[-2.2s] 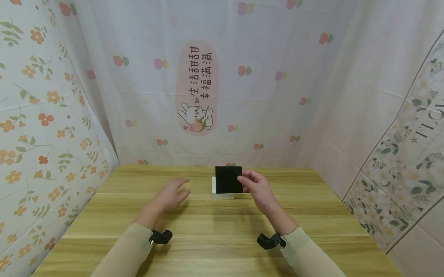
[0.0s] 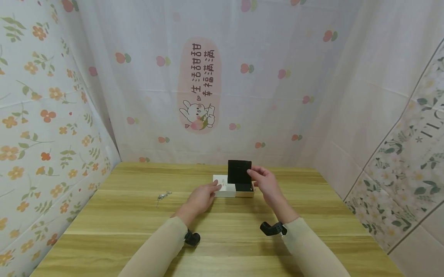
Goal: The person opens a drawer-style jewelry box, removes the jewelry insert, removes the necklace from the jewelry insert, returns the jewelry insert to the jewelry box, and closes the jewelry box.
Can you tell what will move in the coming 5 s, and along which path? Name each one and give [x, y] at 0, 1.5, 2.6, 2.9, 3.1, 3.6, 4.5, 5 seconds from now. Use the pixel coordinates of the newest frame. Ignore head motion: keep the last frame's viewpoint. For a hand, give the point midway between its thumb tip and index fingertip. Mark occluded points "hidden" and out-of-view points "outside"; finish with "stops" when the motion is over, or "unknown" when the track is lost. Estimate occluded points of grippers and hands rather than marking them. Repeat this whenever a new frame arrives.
black square jewelry insert: [239, 172] [244, 182] stops
right hand: [251, 170] [255, 177] [250, 187] [253, 182] [258, 182] [256, 188] stops

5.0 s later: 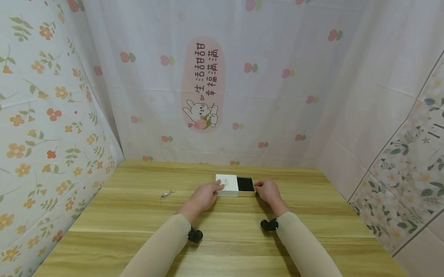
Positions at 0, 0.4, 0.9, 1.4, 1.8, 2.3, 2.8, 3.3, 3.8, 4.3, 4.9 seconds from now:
right hand: [257, 188] [257, 188] [256, 188] [255, 188] [254, 187] [252, 187] [251, 187] [249, 187] [249, 187] [247, 187] [240, 186]

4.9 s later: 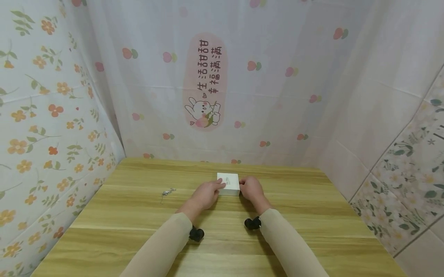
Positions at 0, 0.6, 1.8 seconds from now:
left hand: [224, 188] [224, 188] [241, 197]
right hand: [242, 185] [242, 186] [262, 185]

